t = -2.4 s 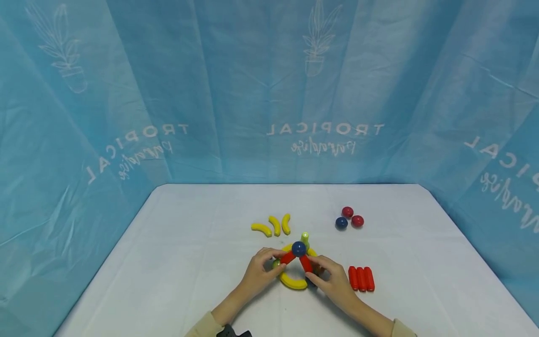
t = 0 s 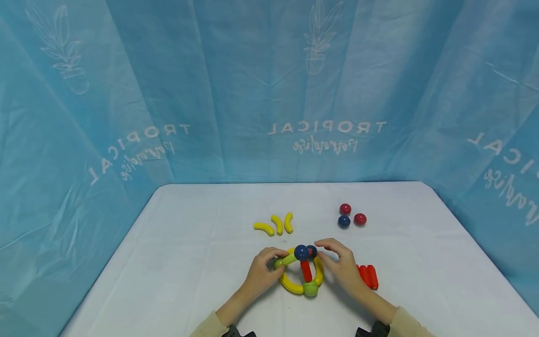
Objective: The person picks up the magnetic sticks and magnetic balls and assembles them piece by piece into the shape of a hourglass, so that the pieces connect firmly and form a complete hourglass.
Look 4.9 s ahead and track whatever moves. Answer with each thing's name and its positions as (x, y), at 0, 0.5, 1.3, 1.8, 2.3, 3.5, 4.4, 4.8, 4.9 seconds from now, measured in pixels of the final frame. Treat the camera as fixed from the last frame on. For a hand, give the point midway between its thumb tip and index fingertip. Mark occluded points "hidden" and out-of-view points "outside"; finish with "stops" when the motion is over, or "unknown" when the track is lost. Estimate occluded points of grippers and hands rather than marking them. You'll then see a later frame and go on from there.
red magnetic stick: (372, 277) (373, 276) (318, 233) (298, 234) stops
red magnetic stick: (365, 275) (365, 275) hidden hidden hidden (363, 277) (318, 232) (313, 235) (311, 237)
right hand: (311, 248) (362, 267) (313, 230) (290, 230) (288, 231) (357, 268) (312, 227) (306, 232) (304, 233)

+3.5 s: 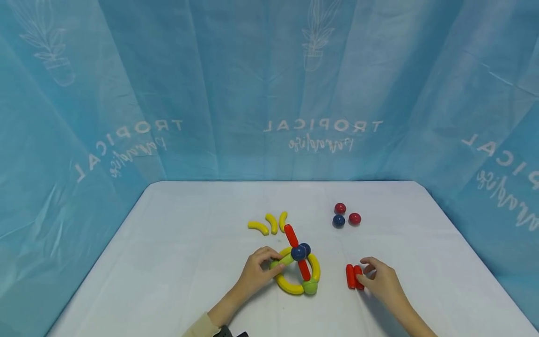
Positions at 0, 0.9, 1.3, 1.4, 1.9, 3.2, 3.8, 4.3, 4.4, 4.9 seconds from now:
red magnetic stick: (359, 277) (314, 232) (309, 236) stops
red magnetic ball: (355, 219) (355, 219) (355, 219) (355, 219) (355, 219) (351, 214) (293, 212) (287, 217) stops
right hand: (352, 268) (308, 227) (302, 232) (300, 233) (299, 231) (340, 211) (288, 208) (281, 214) stops

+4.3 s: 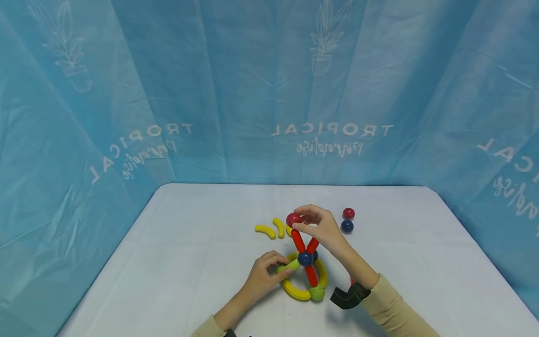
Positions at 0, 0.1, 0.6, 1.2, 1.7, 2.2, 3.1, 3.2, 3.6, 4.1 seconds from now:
red magnetic ball: (294, 221) (294, 221) (292, 221) (290, 225) (290, 225) (290, 224) (288, 228) stops
blue magnetic ball: (347, 227) (347, 227) (347, 227) (347, 227) (347, 227) (347, 226) (323, 225) stops
left hand: (286, 265) (286, 265) (286, 265) (288, 231) (292, 228) (291, 224) (289, 230) (289, 230) (288, 230) (285, 227)
right hand: (288, 217) (288, 217) (286, 218) (286, 221) (321, 207) (339, 222) (318, 221) (318, 222) (316, 223) (312, 214)

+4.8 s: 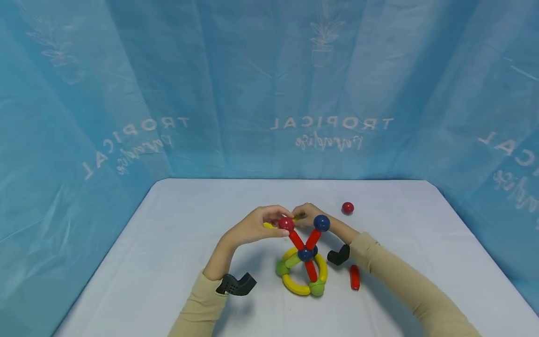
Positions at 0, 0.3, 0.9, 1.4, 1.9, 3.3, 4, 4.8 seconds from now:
red magnetic stick: (355, 277) (355, 277) (355, 277) (355, 277) (355, 277) (355, 277) (355, 277) (347, 260)
red magnetic ball: hidden (287, 226) (285, 226) (286, 227) (284, 226) (280, 240) stops
blue magnetic ball: (322, 223) (322, 223) (322, 223) (322, 223) (322, 223) (309, 215) stops
curved yellow magnetic stick: hidden (301, 226) (312, 199) (309, 201) (301, 211) (288, 218) stops

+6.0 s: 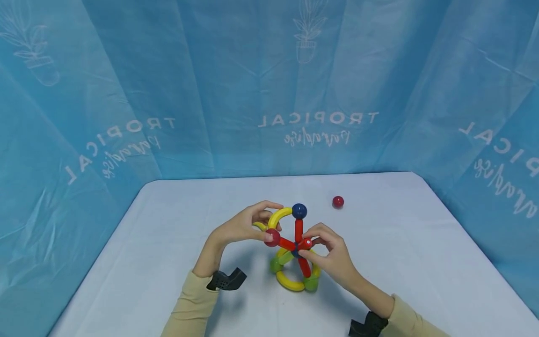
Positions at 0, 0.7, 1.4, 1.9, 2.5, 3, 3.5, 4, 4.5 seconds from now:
red magnetic ball: (338, 201) (338, 201) (327, 217) (308, 237) stops
curved yellow magnetic stick: (261, 226) (261, 226) (261, 226) (261, 226) (261, 226) (261, 226) (289, 224) (308, 223) (307, 223)
right hand: (297, 240) (328, 200) (319, 215) (298, 237) (291, 212) unknown

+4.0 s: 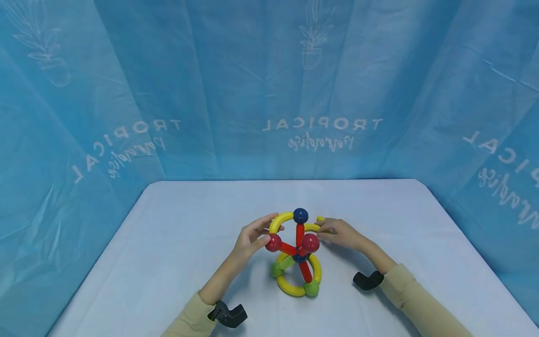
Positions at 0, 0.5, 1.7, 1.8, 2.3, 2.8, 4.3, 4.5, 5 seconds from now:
magnetic assembly with yellow ring base: (298, 273) (298, 273) (298, 273) (298, 273) (298, 273) (298, 273) (298, 273) (298, 273) (312, 279)
blue magnetic ball: (300, 256) (300, 256) (300, 256) (300, 256) (300, 256) (300, 256) (300, 256) (300, 256) (313, 260)
red magnetic stick: (288, 249) (288, 249) (288, 249) (288, 249) (288, 249) (288, 249) (288, 249) (288, 249) (306, 259)
red magnetic stick: (303, 251) (303, 251) (303, 251) (303, 251) (303, 251) (303, 251) (303, 251) (303, 251) (324, 253)
red magnetic ball: (273, 242) (273, 242) (273, 242) (273, 242) (273, 242) (273, 242) (276, 248) (277, 249) (294, 260)
red magnetic ball: (310, 243) (310, 243) (310, 243) (310, 243) (310, 243) (310, 243) (310, 243) (310, 243) (341, 250)
curved yellow magnetic stick: (280, 219) (280, 219) (280, 219) (280, 219) (280, 219) (280, 219) (278, 223) (279, 223) (287, 233)
curved yellow magnetic stick: (311, 227) (309, 228) (309, 228) (309, 228) (309, 228) (309, 228) (335, 233) (346, 244) (337, 269)
left hand: (270, 224) (269, 222) (269, 222) (269, 222) (269, 222) (269, 223) (270, 226) (271, 227) (281, 237)
right hand: (310, 234) (318, 221) (312, 208) (312, 208) (309, 212) (307, 220) (325, 229) (335, 235) (332, 248)

